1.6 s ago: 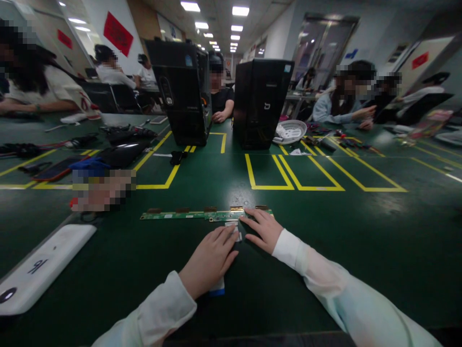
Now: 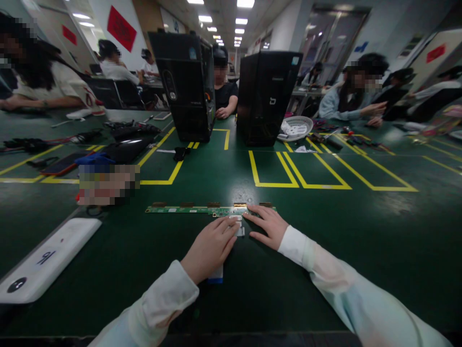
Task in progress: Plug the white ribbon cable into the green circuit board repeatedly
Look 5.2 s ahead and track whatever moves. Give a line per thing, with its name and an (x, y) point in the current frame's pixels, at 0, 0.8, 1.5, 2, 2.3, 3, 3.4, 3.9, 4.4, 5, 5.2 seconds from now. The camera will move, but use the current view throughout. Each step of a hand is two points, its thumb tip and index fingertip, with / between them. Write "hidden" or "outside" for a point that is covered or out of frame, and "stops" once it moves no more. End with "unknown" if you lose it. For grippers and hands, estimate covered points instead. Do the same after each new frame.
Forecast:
white ribbon cable with blue tip: (218, 245) (220, 243) (221, 242) (277, 242) (307, 247) (333, 228) (336, 214) (340, 195) (341, 198) (318, 195) (290, 195)
long green circuit board: (211, 210) (211, 212) (207, 213) (261, 210) (298, 214) (358, 225) (364, 216) (365, 200) stops
left hand: (235, 237)/(242, 225) (176, 256)/(183, 243) (175, 250)/(174, 233) stops
right hand: (250, 234)/(243, 215) (251, 231)/(244, 214) (241, 243)/(233, 226) (297, 247)/(286, 228) (330, 255)/(318, 236) (355, 251)/(354, 236) (356, 231)/(359, 223) (353, 205)/(359, 204) (349, 201)/(358, 204) (322, 201)/(326, 196) (294, 202)/(295, 195)

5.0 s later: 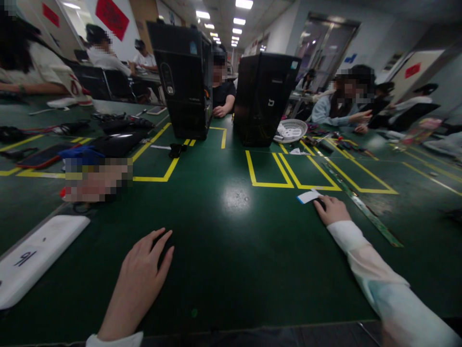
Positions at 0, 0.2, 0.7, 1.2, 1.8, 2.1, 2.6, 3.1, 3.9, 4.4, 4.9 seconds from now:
white ribbon cable with blue tip: (312, 196) (285, 195) (209, 239) (200, 271) stops
long green circuit board: (356, 200) (356, 200) (356, 200) (356, 200) (356, 200) (356, 200) (358, 200) (358, 202) (329, 196) (320, 202) (310, 201)
right hand: (315, 201)/(318, 197) (290, 202)/(290, 195) (227, 253)/(219, 234) (220, 290)/(207, 262) (226, 279)/(211, 256) (257, 212)/(254, 200) (330, 193)/(342, 192) (330, 192)/(342, 192) (318, 204)/(325, 195) (340, 205)/(338, 200) (340, 208)/(347, 206)

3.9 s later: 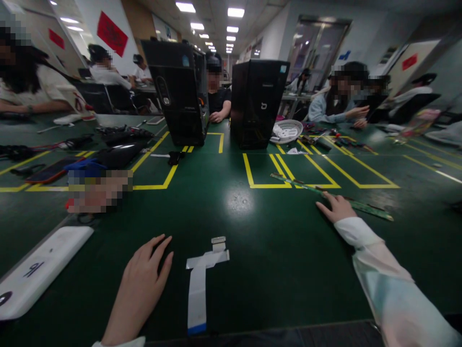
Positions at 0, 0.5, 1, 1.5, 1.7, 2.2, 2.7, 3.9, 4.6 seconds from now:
white ribbon cable with blue tip: (200, 274) (200, 274) (200, 274) (200, 274) (200, 274) (200, 274) (200, 274) (219, 245) (219, 242)
long green circuit board: (327, 195) (319, 200) (310, 200) (257, 199) (242, 200) (223, 201) (208, 206) stops
left hand: (171, 255)/(168, 238) (172, 255)/(169, 238) (172, 255)/(168, 238) (172, 255)/(169, 238) (172, 255)/(170, 237) (172, 254)/(169, 238) (172, 254)/(169, 238) (237, 242)/(238, 224) (238, 241)/(236, 221)
right hand: (318, 203)/(324, 194) (339, 202)/(338, 198) (341, 206)/(348, 203) (305, 212)/(301, 200) (294, 215)/(288, 203) (266, 217)/(260, 204) (242, 220)/(237, 210) (246, 223)/(238, 208) (246, 224)/(237, 211)

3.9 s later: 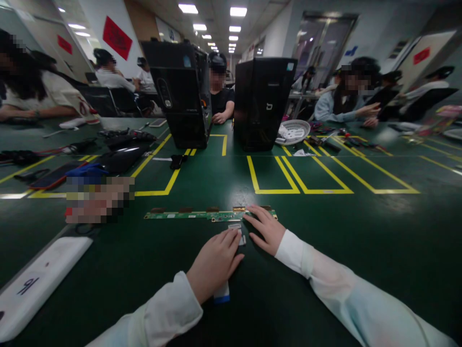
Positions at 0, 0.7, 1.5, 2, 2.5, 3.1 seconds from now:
white ribbon cable with blue tip: (223, 256) (223, 254) (219, 251) (220, 249) stops
left hand: (242, 255)/(243, 234) (243, 254)/(241, 231) (238, 249)/(242, 230) (242, 254)/(240, 230) (238, 249)/(239, 229) (206, 268)/(211, 242)

